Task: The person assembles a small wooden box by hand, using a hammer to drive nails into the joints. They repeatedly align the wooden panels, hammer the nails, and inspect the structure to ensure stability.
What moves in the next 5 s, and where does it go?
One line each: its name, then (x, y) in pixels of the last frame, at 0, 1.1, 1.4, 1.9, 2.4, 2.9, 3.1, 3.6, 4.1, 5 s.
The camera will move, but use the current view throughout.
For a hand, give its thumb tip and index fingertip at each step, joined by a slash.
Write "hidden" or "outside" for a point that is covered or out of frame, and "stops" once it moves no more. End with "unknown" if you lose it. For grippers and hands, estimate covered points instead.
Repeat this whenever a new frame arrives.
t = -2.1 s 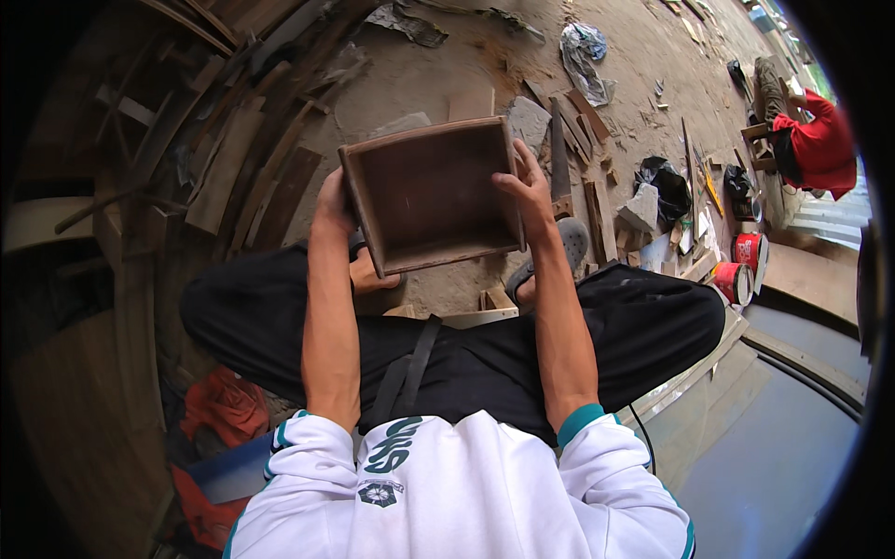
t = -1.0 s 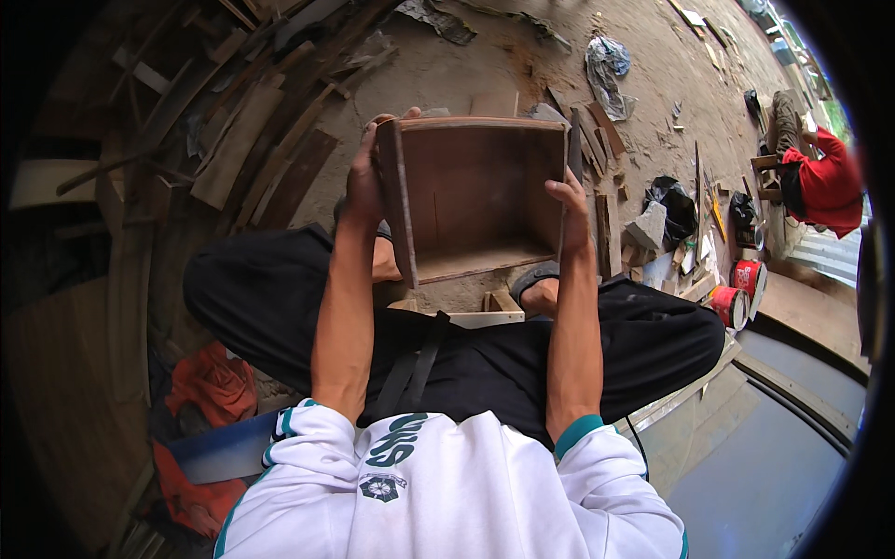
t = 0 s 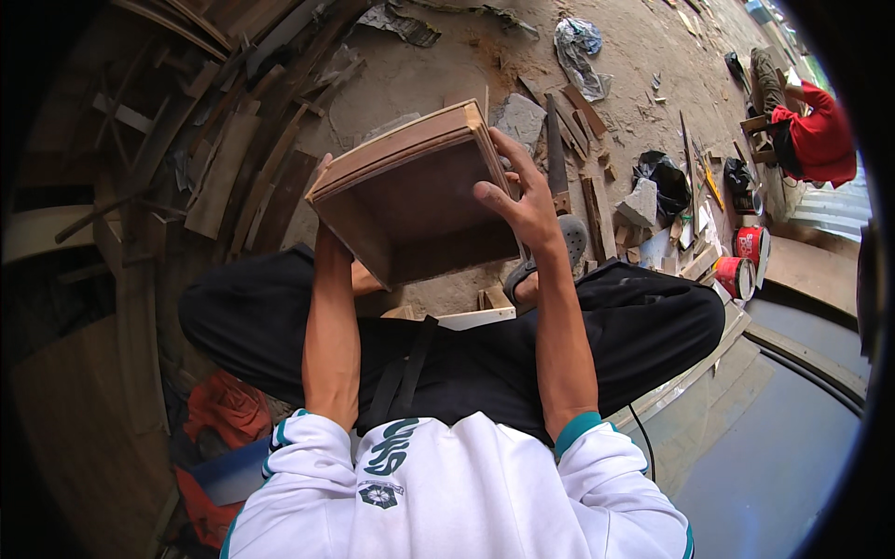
small wooden box: (417, 193) (425, 174) (426, 155) (397, 182) (376, 174) (400, 169) stops
claw hammer with wooden handle: hidden hidden hidden (494, 234) (492, 242) (500, 225) (479, 130) (407, 101) (414, 102) (426, 92)
left hand: (326, 157)/(368, 151) (311, 141)/(341, 148) (376, 148)/(401, 159) (349, 143)/(373, 140) (340, 125)/(358, 133) (366, 117)/(383, 129) (370, 116)/(385, 129) (374, 113)/(385, 136) stops
right hand: (475, 192)/(494, 132) (489, 170)/(513, 124) (404, 164)/(478, 126) (477, 165)/(495, 163) (489, 255)/(500, 257) (489, 224)/(492, 229) (474, 157)/(477, 148) (429, 123)/(437, 103) (432, 123)/(440, 103) (436, 116)/(444, 93)

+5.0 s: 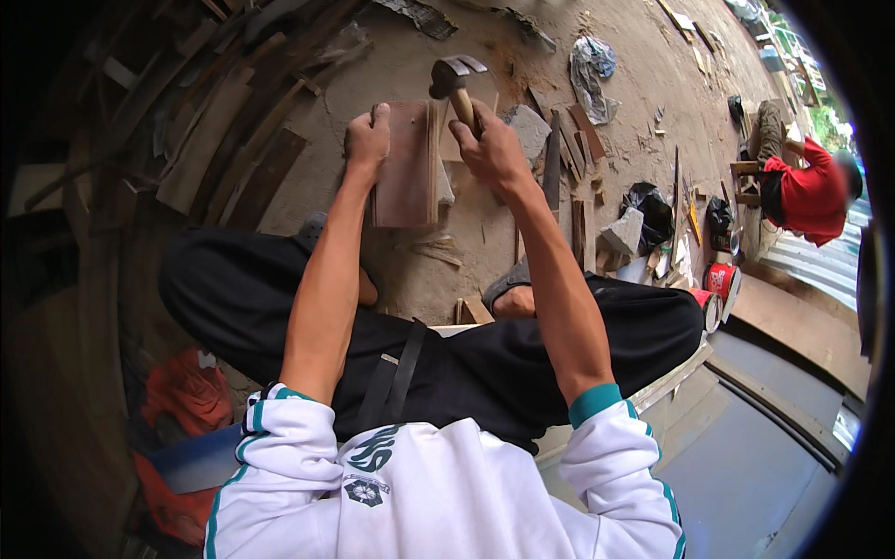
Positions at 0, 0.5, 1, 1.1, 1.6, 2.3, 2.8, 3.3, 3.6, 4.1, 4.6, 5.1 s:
small wooden box: (406, 164) (404, 162) (405, 162) (406, 163) (410, 163) (412, 161) (368, 173) (352, 178) (351, 181) (356, 180) (393, 180) (420, 149)
claw hammer with wooden handle: (461, 102) (482, 100) (496, 109) (485, 120) (495, 128) (522, 146) (500, 229) (477, 241) (483, 244) (487, 251) (493, 264) (507, 293)
left hand: (386, 104)/(386, 132) (384, 105)/(382, 135) (382, 104)/(380, 132) (384, 103)/(381, 131) (386, 101)/(379, 130) (382, 103)/(376, 123) (306, 124)/(311, 135) (292, 124)/(314, 133) (292, 125)/(319, 133) (303, 126)/(311, 135) (381, 128)/(349, 127) (299, 106)/(335, 117)
right hand: (457, 124)/(467, 100) (461, 122)/(470, 98) (460, 132)/(471, 103) (455, 137)/(465, 108) (453, 133)/(464, 111) (471, 151)/(481, 139) (474, 235)/(482, 233) (458, 253)/(469, 244) (467, 243)/(479, 236) (411, 182)/(411, 183) (436, 183)/(429, 203) (464, 170)/(500, 152)

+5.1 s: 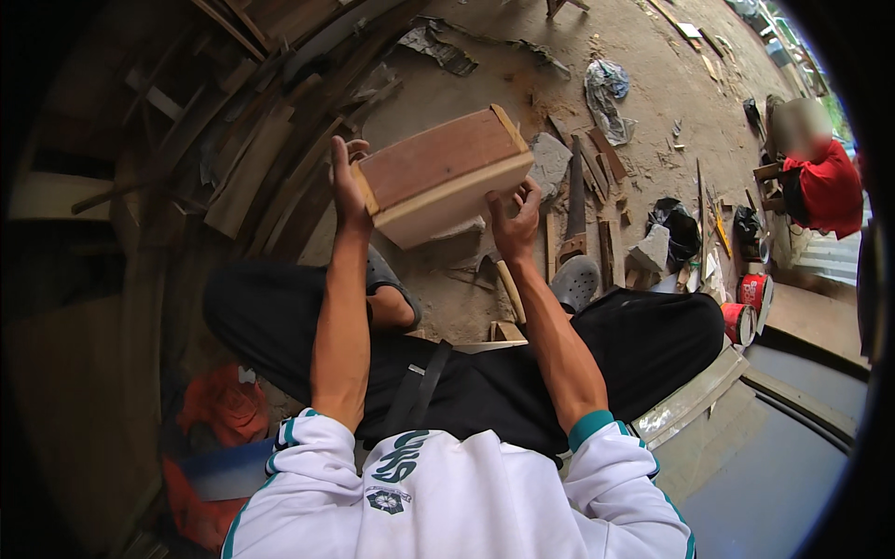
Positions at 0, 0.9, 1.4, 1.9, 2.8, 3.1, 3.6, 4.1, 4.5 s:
small wooden box: (443, 176) (454, 161) (434, 198) (429, 207) (416, 199) (415, 196) (420, 195) (415, 193) (410, 194)
claw hammer with wooden handle: (508, 284) (508, 284) (508, 284) (500, 260) (494, 244) (442, 146) (377, 139) (371, 126) (392, 126)
left hand: (333, 140)/(366, 150) (323, 137)/(367, 151) (373, 150)/(397, 171) (397, 135)/(406, 156) (400, 155)/(367, 160) (406, 152)/(378, 151) (409, 149)/(389, 145) stops
right hand: (486, 193)/(519, 175) (500, 181)/(549, 151) (437, 215)/(465, 179) (450, 168)/(453, 153) (490, 256)/(505, 257) (469, 162)/(475, 173) (442, 142)/(457, 148) (445, 129)/(462, 138) (449, 138)/(465, 147)

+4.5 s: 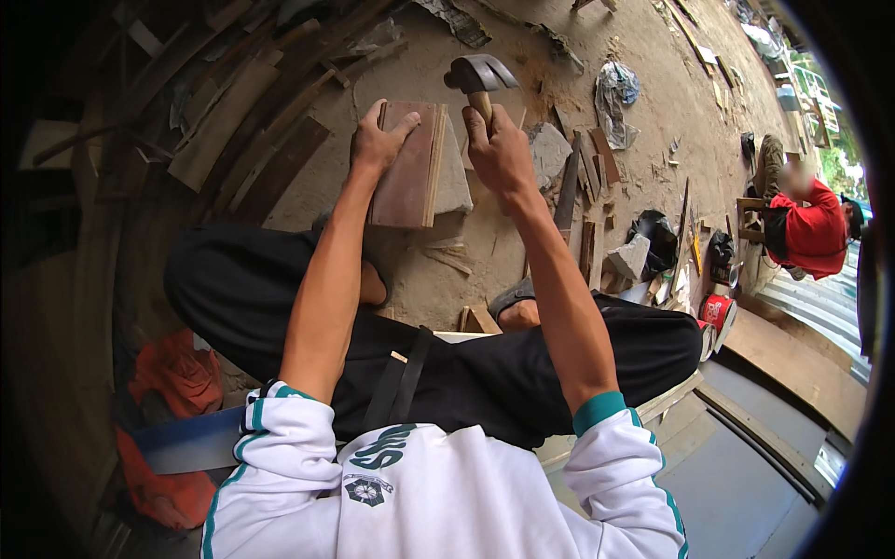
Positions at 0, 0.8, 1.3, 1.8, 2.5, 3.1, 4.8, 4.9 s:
small wooden box: (408, 165) (408, 161) (412, 162) (412, 173) (436, 198) (458, 196) (507, 188) (508, 189)
claw hammer with wooden handle: (481, 106) (537, 163) (501, 259) (513, 297) stops
left hand: (422, 117)/(398, 107) (420, 116)/(382, 97) (444, 135)/(378, 88) (371, 116)/(368, 121) (334, 133)/(377, 124) (337, 115)/(391, 106) (349, 230)/(367, 92) (352, 228)/(367, 92)
right hand: (471, 117)/(483, 128) (493, 154)/(495, 175) (478, 263)/(489, 260) (493, 204)/(496, 202) (540, 149)/(526, 118) (590, 176)/(577, 130) (594, 289)/(630, 157) (594, 289)/(631, 158)

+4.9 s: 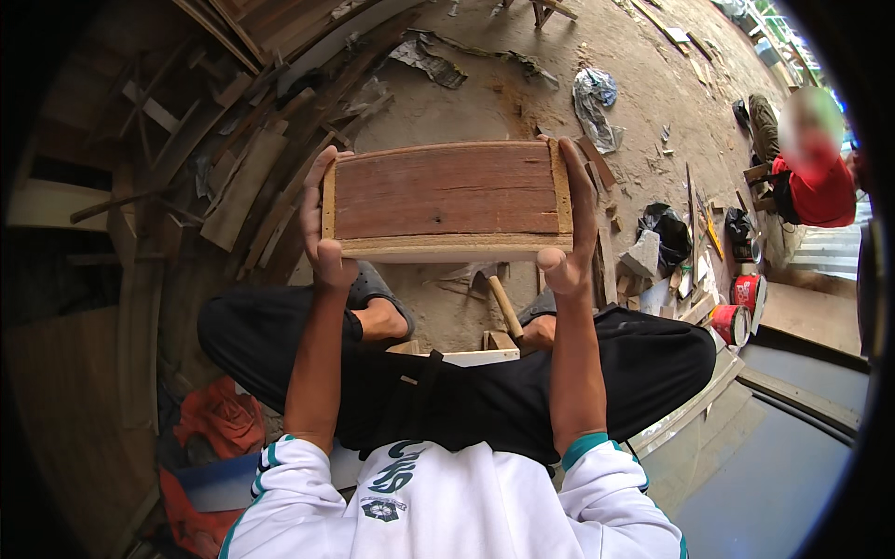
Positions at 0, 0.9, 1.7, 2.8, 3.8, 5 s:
small wooden box: (447, 201) (463, 228) (458, 231) (431, 207) (440, 213) (419, 205)
left hand: (321, 257)/(332, 150) (346, 167)/(378, 153) (407, 190)/(387, 150) (311, 235)/(310, 147) (343, 192)/(335, 149) (382, 222)/(351, 188)
right hand: (543, 271)/(569, 143) (561, 195)/(539, 168) (549, 195)/(531, 174) (471, 303)/(551, 153) (497, 264)/(533, 199) (467, 217)/(474, 190)

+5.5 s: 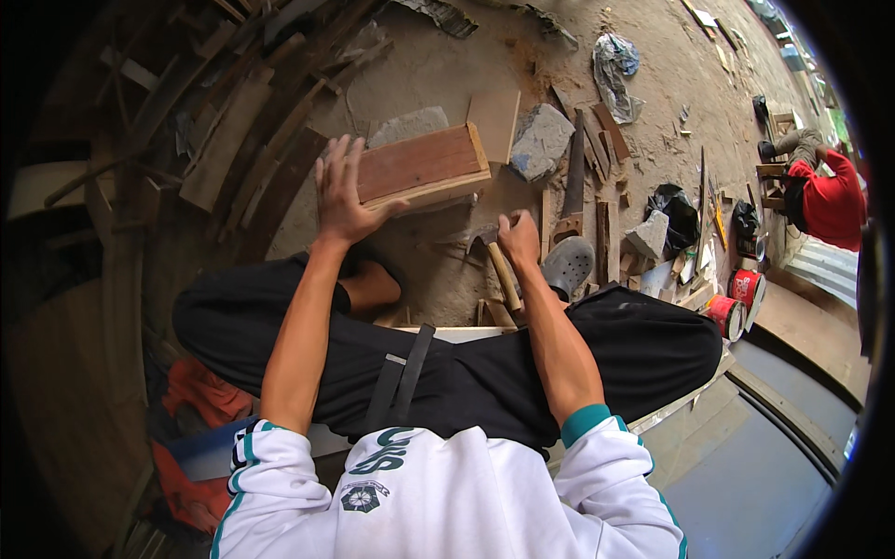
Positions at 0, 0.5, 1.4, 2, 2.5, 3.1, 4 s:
claw hammer with wooden handle: (499, 266) (493, 246) (513, 189) (508, 186) (509, 184) (506, 181) (504, 244)
left hand: (410, 208)/(361, 137) (446, 190)/(440, 126) (445, 190)/(444, 126) (449, 185)/(449, 123) (449, 183)/(450, 123) (452, 183)/(452, 120) (375, 209)/(370, 139)
right hand: (495, 219)/(512, 212) (490, 258)/(495, 263) (495, 196)/(503, 205) (496, 195)/(504, 200) (496, 193)/(505, 196) (499, 193)/(504, 204) (491, 250)/(497, 264)

